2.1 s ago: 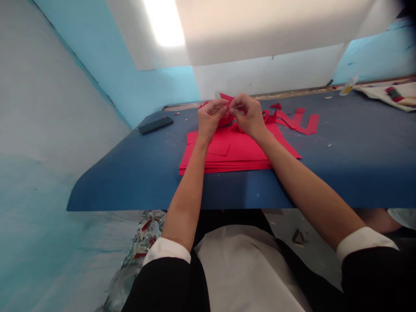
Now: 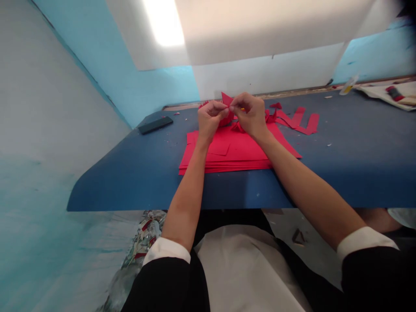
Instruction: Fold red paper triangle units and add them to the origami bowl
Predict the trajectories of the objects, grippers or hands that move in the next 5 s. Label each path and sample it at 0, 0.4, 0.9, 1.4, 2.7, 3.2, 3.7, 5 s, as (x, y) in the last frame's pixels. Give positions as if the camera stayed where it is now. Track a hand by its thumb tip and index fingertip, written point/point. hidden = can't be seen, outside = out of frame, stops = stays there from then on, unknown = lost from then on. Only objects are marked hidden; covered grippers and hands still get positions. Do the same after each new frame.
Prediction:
right hand: (229, 106)/(230, 109) (225, 108)/(229, 112) (222, 110)/(228, 111) (223, 108)/(231, 108) (226, 104)/(231, 110) (226, 103)/(230, 110) (227, 101)/(236, 101) (234, 96)/(237, 101)

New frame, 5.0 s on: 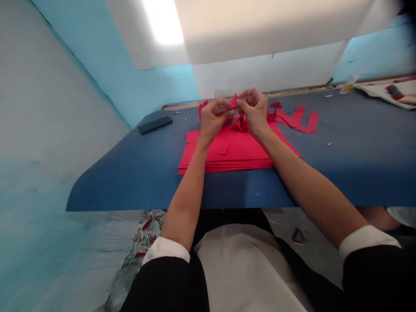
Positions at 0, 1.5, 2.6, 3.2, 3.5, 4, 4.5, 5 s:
small folded red paper piece: (234, 102) (229, 103) (226, 105) (227, 103) (227, 103) (227, 100) (224, 102) (228, 98)
left hand: (239, 105)/(227, 107) (226, 108)/(219, 112) (225, 99)/(221, 101) (224, 97)/(221, 99) (224, 96)/(224, 106) (231, 98)/(227, 111) (224, 97)/(219, 104) (228, 101)/(225, 103)
right hand: (234, 94)/(237, 99) (225, 105)/(228, 109) (225, 103)/(227, 99) (226, 101)/(229, 100) (228, 100)/(230, 101) (228, 101)/(232, 106) (224, 109)/(224, 108) (225, 103)/(228, 106)

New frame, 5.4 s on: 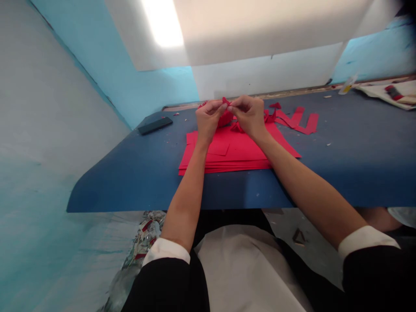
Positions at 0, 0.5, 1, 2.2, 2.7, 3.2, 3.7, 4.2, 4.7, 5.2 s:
small folded red paper piece: (226, 102) (225, 102) (224, 105) (227, 106) (223, 106) (228, 104) (230, 100) (234, 98) stops
left hand: (228, 103)/(225, 105) (225, 98)/(221, 105) (225, 101)/(221, 104) (226, 101)/(224, 109) (217, 95)/(219, 109) (229, 102)/(225, 102) (226, 99)/(221, 104) (233, 106)/(224, 104) (232, 104)/(223, 105) (229, 104)/(223, 105)
right hand: (223, 106)/(229, 109) (226, 108)/(225, 112) (224, 111)/(224, 118) (231, 106)/(227, 106) (227, 105)/(227, 112) (232, 103)/(228, 110) (222, 107)/(228, 106) (229, 102)/(231, 108) (226, 104)/(232, 108) (226, 104)/(230, 108)

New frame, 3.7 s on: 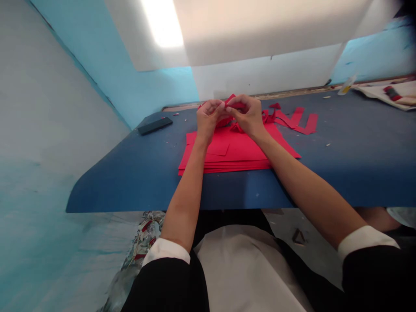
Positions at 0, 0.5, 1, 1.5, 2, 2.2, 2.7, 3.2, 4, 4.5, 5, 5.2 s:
small folded red paper piece: (229, 101) (234, 98) (234, 98) (233, 98) (233, 98) (234, 99) (225, 102) (229, 102) (225, 105) (208, 111) (222, 113) (223, 109)
left hand: (226, 99)/(221, 104) (233, 106)/(224, 105) (231, 104)/(223, 105) (229, 104)/(223, 105) (229, 101)/(222, 103) (227, 99)/(219, 96) (223, 100)/(212, 101) (231, 105)/(223, 102) (222, 97)/(220, 106) (208, 97)/(214, 102) (223, 104)/(222, 107) (226, 102)/(222, 105)
right hand: (222, 107)/(228, 106) (229, 102)/(231, 108) (226, 104)/(232, 109) (226, 104)/(230, 108) (224, 105)/(232, 107) (225, 103)/(236, 108) (223, 105)/(233, 104) (227, 98)/(234, 101) (219, 113)/(230, 118) (225, 111)/(228, 126) (222, 108)/(224, 103) (219, 109)/(223, 104)

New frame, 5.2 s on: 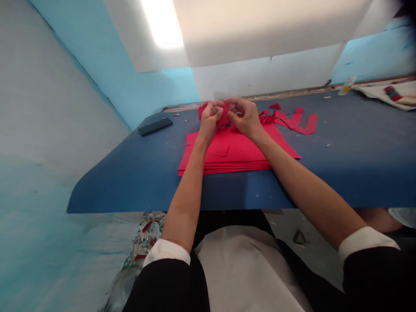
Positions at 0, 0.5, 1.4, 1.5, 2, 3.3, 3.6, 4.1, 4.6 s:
small folded red paper piece: (224, 110) (224, 108) (219, 102) (219, 102) (221, 97) (227, 95) (227, 95) (230, 96) (231, 97)
left hand: (226, 102)/(222, 105) (229, 105)/(220, 100) (227, 109)/(221, 103) (227, 111)/(221, 103) (229, 104)/(224, 101) stops
right hand: (219, 110)/(223, 105) (228, 102)/(235, 108) (221, 112)/(226, 113) (222, 113)/(226, 115) (229, 109)/(227, 111) (227, 104)/(230, 108) (227, 106)/(229, 105) (225, 106)/(231, 109) (223, 108)/(231, 109)

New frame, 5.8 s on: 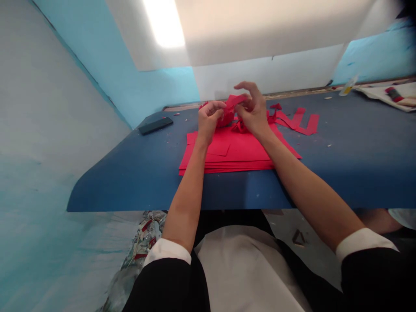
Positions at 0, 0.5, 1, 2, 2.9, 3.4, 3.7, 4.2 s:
right hand: (229, 103)/(233, 94) (226, 108)/(230, 103) (232, 99)/(232, 106) (227, 104)/(233, 107) (227, 102)/(235, 104) (232, 105)/(236, 108) (240, 101)/(240, 109) (234, 103)/(237, 106)

